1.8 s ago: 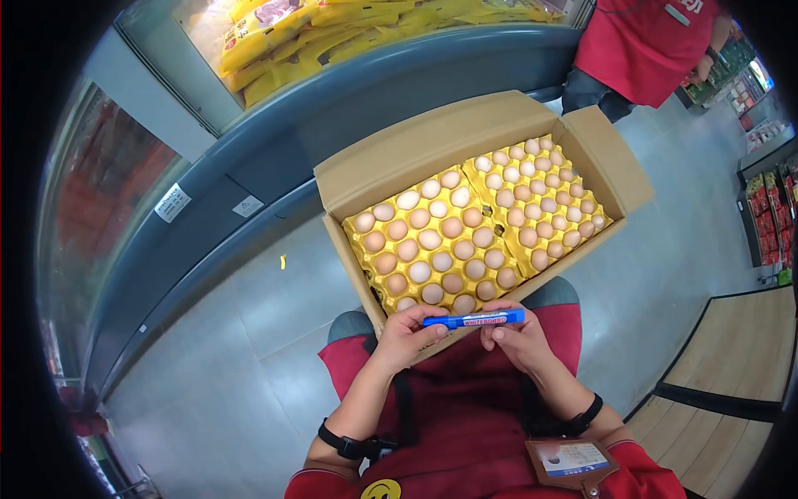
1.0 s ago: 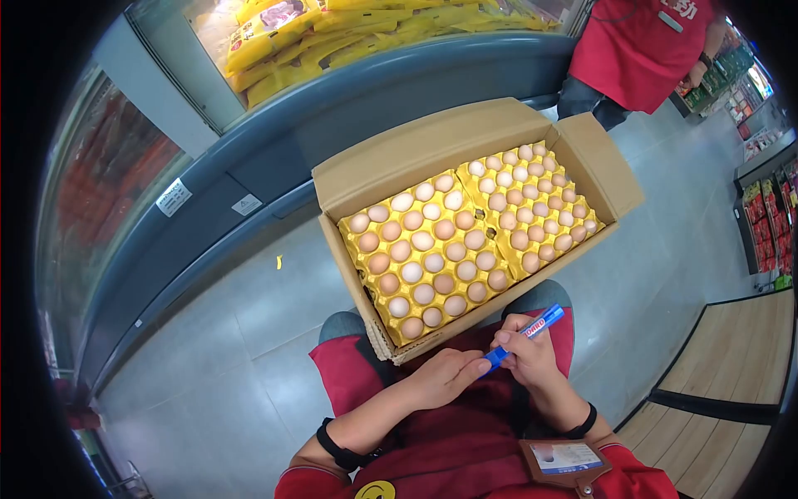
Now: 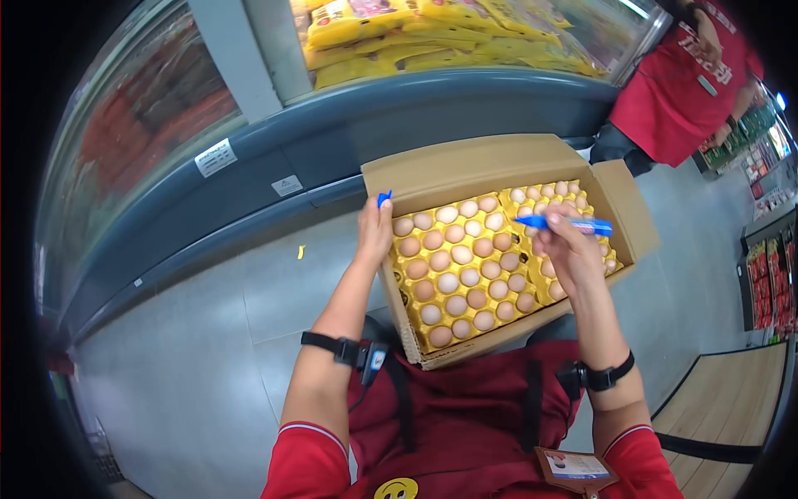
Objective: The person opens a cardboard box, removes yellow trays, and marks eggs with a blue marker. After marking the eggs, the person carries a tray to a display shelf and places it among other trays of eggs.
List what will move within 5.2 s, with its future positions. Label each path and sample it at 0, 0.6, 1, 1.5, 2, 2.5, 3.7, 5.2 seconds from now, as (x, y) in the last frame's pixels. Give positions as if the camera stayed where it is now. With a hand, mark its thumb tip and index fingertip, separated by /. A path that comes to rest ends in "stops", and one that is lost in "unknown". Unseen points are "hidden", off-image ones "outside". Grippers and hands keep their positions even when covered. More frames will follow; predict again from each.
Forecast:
blue whiteboard marker: (569, 226) (428, 214) (436, 207) (477, 192) (517, 183) (548, 176) hidden hidden
right hand: (551, 213)/(546, 214) (407, 220)/(417, 217) (418, 212)/(426, 211) (462, 203)/(466, 203) (502, 188)/(505, 189) (535, 178)/(536, 179) (576, 176)/(580, 178) (589, 179)/(596, 186)

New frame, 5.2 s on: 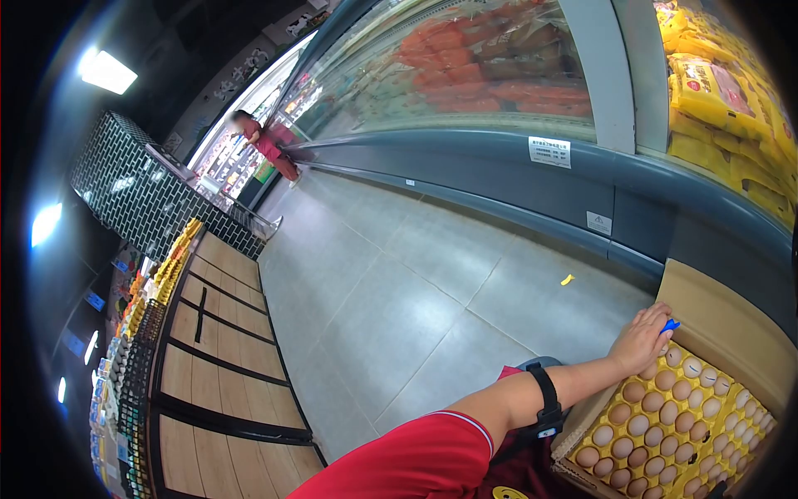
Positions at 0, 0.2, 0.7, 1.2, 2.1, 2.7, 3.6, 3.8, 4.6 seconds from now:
blue whiteboard marker: hidden hidden hidden hidden hidden hidden (664, 377) (681, 375) (738, 398)

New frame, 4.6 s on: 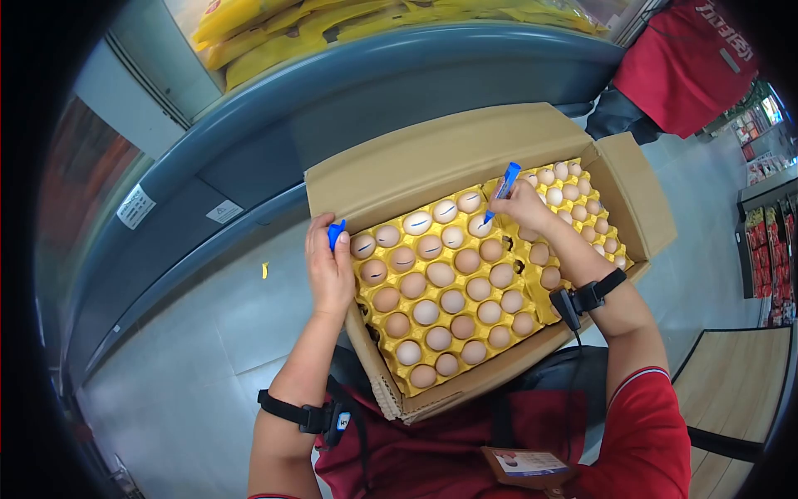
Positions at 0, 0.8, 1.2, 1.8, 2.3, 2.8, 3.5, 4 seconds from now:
blue whiteboard marker: (504, 191) (583, 173) (609, 177) (501, 191) (422, 259) (480, 234) (549, 211) (578, 202)
right hand: (489, 205)/(494, 204) (569, 178)/(572, 177) (596, 176)/(597, 180) (476, 206)/(476, 199) (406, 278)/(412, 276) (466, 250)/(470, 252) (532, 220)/(536, 223) (563, 208)/(564, 210)

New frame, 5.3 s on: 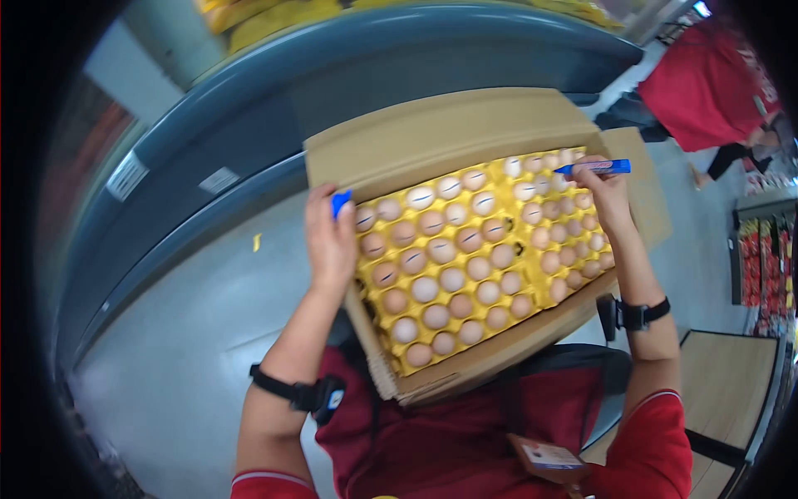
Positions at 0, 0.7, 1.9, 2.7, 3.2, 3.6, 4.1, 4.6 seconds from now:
blue whiteboard marker: (596, 167) (466, 264) (572, 221) (619, 209) (634, 210) (471, 294) (448, 301) (489, 276)
right hand: (574, 169)/(574, 165) (447, 279)/(454, 275) (556, 226)/(557, 223) (608, 214)/(608, 213) (624, 209)/(626, 208) (454, 321)/(448, 307) (440, 326)/(439, 316) (484, 299)/(488, 294)

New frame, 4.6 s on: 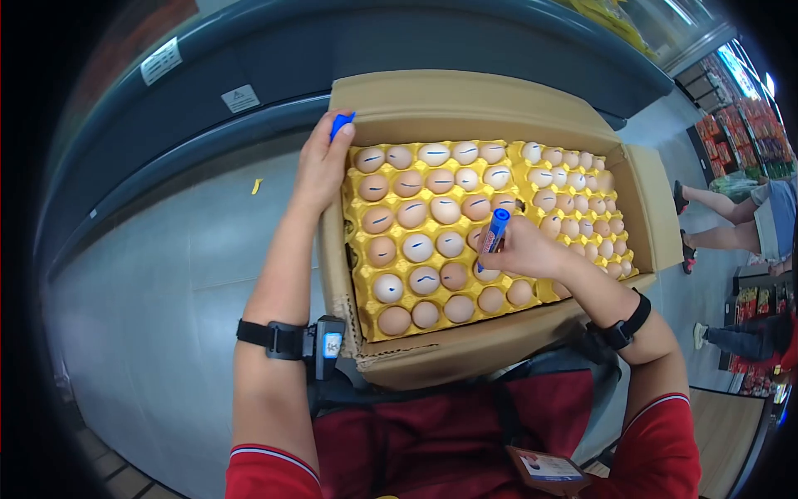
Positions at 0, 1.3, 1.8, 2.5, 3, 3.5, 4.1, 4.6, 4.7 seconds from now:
blue whiteboard marker: (494, 237) (617, 229) (641, 230) (650, 228) (640, 223) (650, 238) (651, 255) (627, 264) (624, 264)
right hand: (484, 262)/(489, 259) (605, 238)/(606, 234) (629, 234)/(632, 235) (636, 230)/(636, 231) (629, 220)/(628, 223) (641, 238)/(638, 244) (639, 257)/(639, 266) (612, 264)/(614, 272) (611, 266)/(613, 272)

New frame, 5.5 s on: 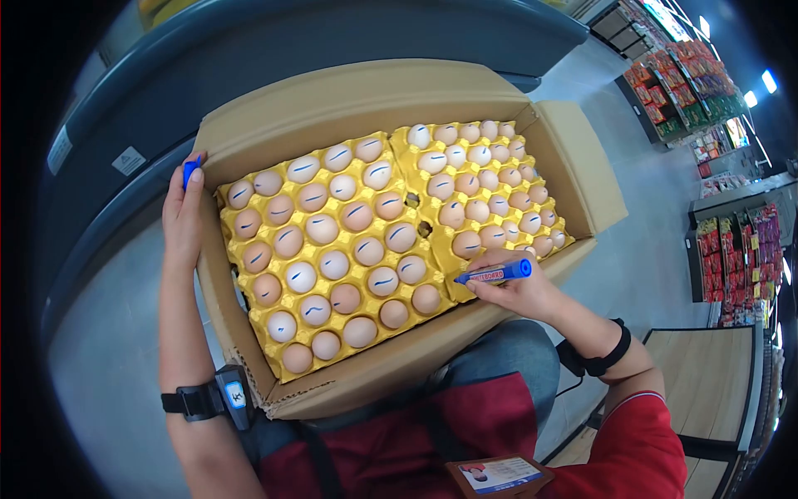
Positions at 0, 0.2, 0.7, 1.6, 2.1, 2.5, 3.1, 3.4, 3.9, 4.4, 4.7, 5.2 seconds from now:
blue whiteboard marker: (494, 273) (463, 289) (402, 322) (314, 366) (353, 170) (381, 178) (354, 182) (239, 234) (227, 212) (200, 211) (417, 59) (517, 97)
blue marker cap: (191, 171) (191, 170) (193, 169) (193, 171) (267, 196) (304, 223) (321, 219) (245, 279) (230, 257) (210, 285) (371, 101) (495, 100)
yellow tray of eggs: (328, 247) (328, 247) (328, 247) (328, 247) (328, 247) (328, 247) (328, 247) (328, 247) (325, 243) (342, 240) (462, 209) (517, 191)
left hand: (194, 170)/(201, 154) (195, 169)/(202, 153) (197, 169)/(201, 155) (197, 172)/(199, 159) (268, 212)/(270, 186) (315, 238)/(318, 216) (324, 235)/(308, 211) (257, 271)/(257, 264) (246, 247)/(252, 246) (218, 255)/(228, 253) (404, 104)/(398, 117) (511, 107)/(501, 111)
right hand: (470, 290)/(471, 276) (442, 304)/(437, 289) (386, 335)/(374, 322) (306, 380)/(282, 366) (312, 191)/(314, 177) (339, 190)/(343, 190) (357, 194)/(359, 190) (380, 204)/(410, 194) (393, 190)/(411, 179) (432, 192)/(452, 151) (551, 255)/(552, 229) (568, 258)/(575, 242)

